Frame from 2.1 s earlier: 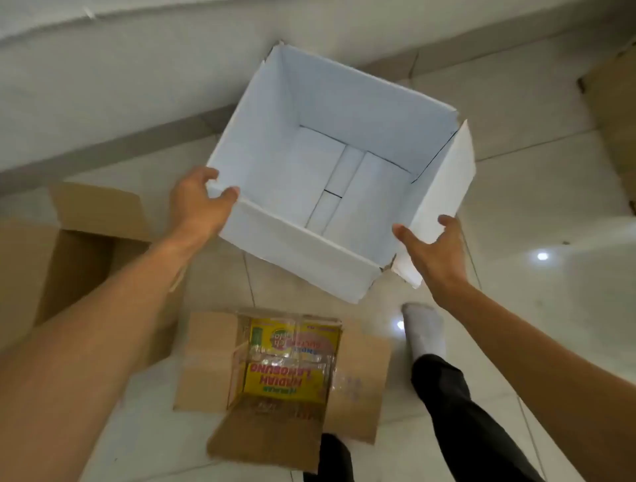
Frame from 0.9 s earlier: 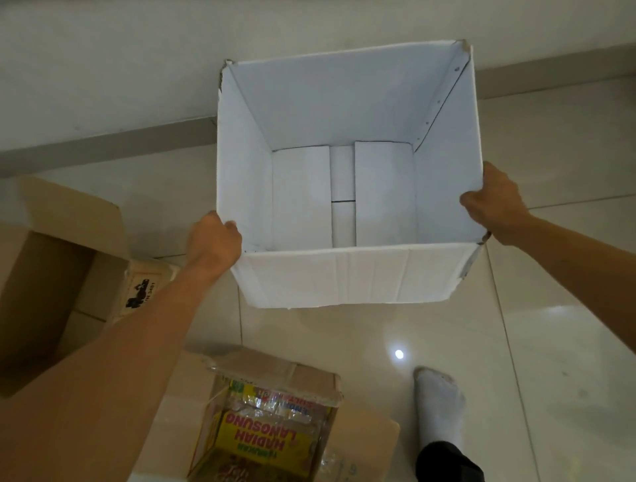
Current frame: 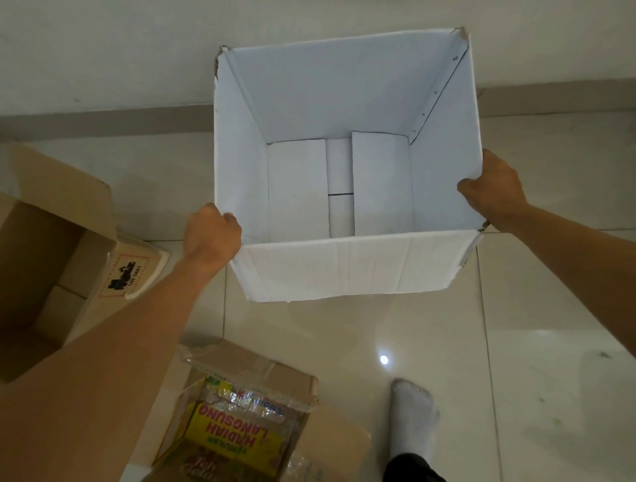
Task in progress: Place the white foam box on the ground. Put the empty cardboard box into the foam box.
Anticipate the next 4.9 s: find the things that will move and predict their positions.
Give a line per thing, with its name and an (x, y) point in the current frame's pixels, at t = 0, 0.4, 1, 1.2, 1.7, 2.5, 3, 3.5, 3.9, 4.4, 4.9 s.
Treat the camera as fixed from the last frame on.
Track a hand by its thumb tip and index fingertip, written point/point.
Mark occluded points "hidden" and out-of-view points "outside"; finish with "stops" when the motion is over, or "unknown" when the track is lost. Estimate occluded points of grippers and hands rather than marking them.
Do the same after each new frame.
large white box: (344, 171) (407, 161) stops
plain brown cardboard box: (55, 268) (55, 268) (55, 268) (55, 268) (55, 268) (68, 285) (55, 287) (57, 294) (52, 297) (52, 299) (43, 301)
left hand: (225, 211)/(221, 220) (205, 209)/(176, 206) outside outside outside outside outside outside outside outside outside
right hand: (466, 183)/(467, 162) (445, 191)/(484, 151) (101, 404)/(100, 394) (15, 434)/(23, 415) (4, 294)/(9, 270) (92, 216)/(105, 175) (66, 296)/(85, 290) (75, 335)/(95, 329) (66, 348)/(88, 337) (78, 342)/(87, 341) (84, 381)/(113, 359)

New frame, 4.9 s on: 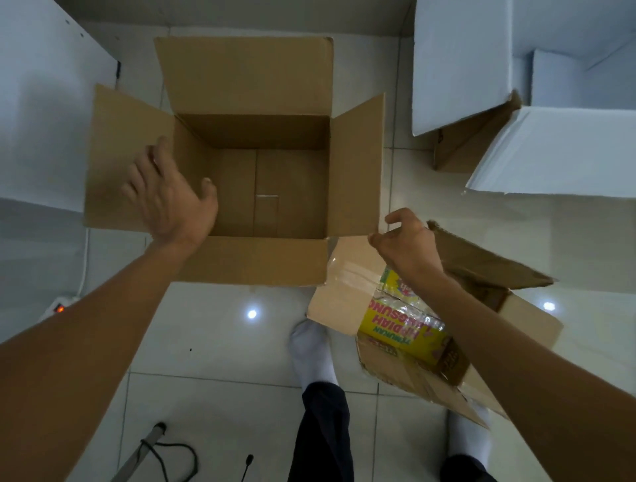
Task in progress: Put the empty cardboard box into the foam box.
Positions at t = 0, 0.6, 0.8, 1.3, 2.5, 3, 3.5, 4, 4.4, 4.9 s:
plain brown cardboard box: (253, 174) (253, 174) (253, 174) (253, 174) (253, 174) (253, 174) (253, 174) (255, 174) (252, 172) (367, 107)
small cardboard box with yellow printed interior: (422, 318) (422, 318) (422, 318) (433, 313) (477, 313) stops
left hand: (207, 180)/(164, 140) (365, 319)/(348, 304) (363, 312)/(324, 290) (349, 300)/(332, 296) (420, 343)/(388, 317) (374, 290)/(373, 308) (171, 200)/(118, 186) (125, 184)/(113, 194) (114, 177)/(120, 190) (53, 85)/(76, 139)
right hand: (373, 231)/(385, 218) (508, 357)/(514, 342) (528, 365)/(560, 344) (534, 362)/(538, 352) (599, 335)/(626, 294) (497, 270)/(495, 251) (372, 179)/(399, 154) (341, 174)/(350, 174) (351, 159)/(353, 164) outside

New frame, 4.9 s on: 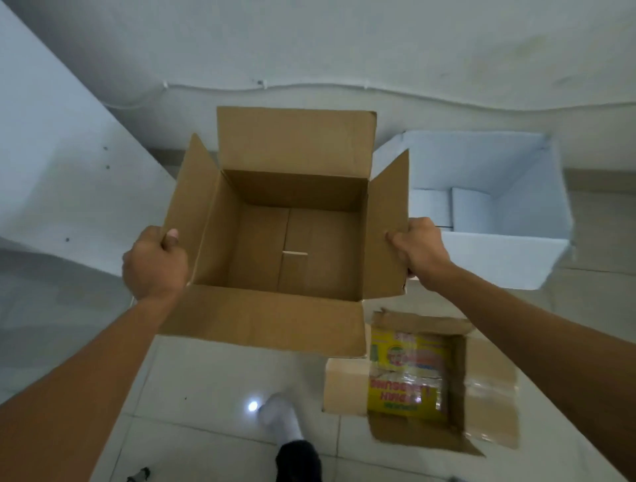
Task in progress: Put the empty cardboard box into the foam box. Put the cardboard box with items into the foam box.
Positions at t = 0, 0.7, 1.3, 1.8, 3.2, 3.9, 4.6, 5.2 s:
plain brown cardboard box: (288, 234) (485, 157) (488, 150) (480, 172) (455, 203) stops
left hand: (167, 231)/(167, 247) (384, 136)/(388, 156) (439, 107)/(442, 120) (437, 146)/(445, 156) (425, 214)/(411, 210) (390, 355)/(379, 339) (359, 388)/(323, 376) (369, 373)/(368, 388)
right hand: (388, 226)/(389, 231) outside (624, 130)/(624, 130) (603, 153)/(601, 159) (548, 191)/(558, 171) (521, 360)/(525, 338) (495, 409)/(519, 390) (500, 398)/(492, 391)

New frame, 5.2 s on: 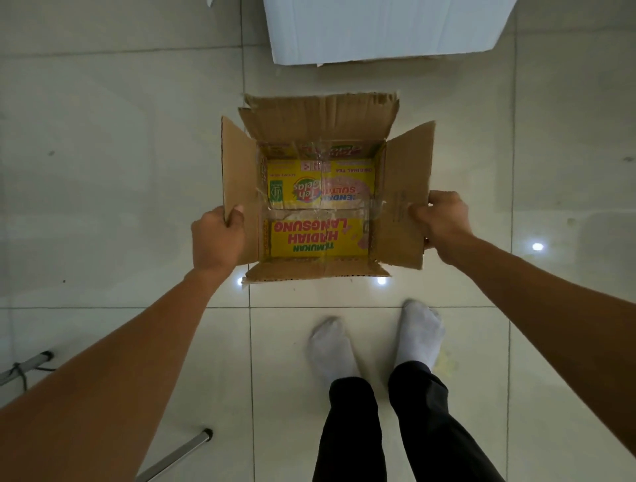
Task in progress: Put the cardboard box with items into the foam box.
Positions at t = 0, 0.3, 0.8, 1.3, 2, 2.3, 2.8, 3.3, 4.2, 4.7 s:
large white box: (383, 28) (383, 28) (383, 28) (383, 28) (383, 28) (383, 28) (383, 28) (383, 28) outside (380, 8)
small cardboard box with yellow printed interior: (321, 202) (331, 186) outside outside outside outside outside outside outside outside
left hand: (236, 205)/(238, 225) (210, 194)/(209, 231) outside unknown
right hand: (414, 206)/(406, 201) (468, 184)/(456, 193) outside unknown

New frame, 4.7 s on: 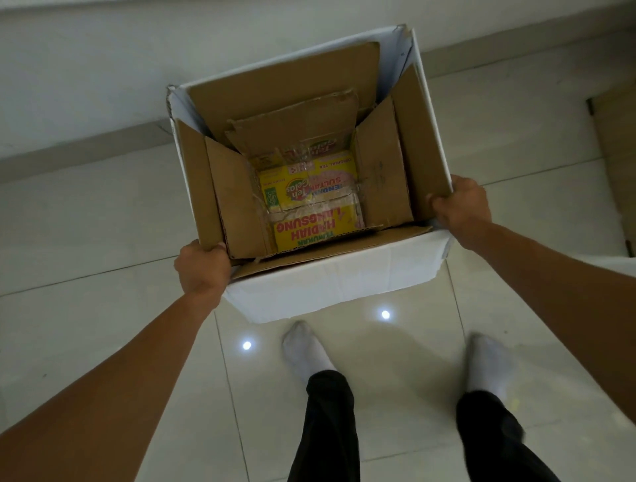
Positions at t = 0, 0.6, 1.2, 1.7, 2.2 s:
large white box: (313, 181) (431, 206) (529, 169) (559, 169) (570, 168)
plain brown cardboard box: (308, 164) (569, 212) outside outside outside
small cardboard box with yellow printed interior: (310, 195) (480, 224) (588, 197) (615, 187) (634, 189)
left hand: (217, 247)/(219, 249) (393, 277)/(383, 278) (512, 234)/(499, 234) (552, 222)/(538, 229) (559, 222)/(565, 241)
right hand: (433, 193)/(435, 184) (611, 227)/(604, 219) outside outside outside

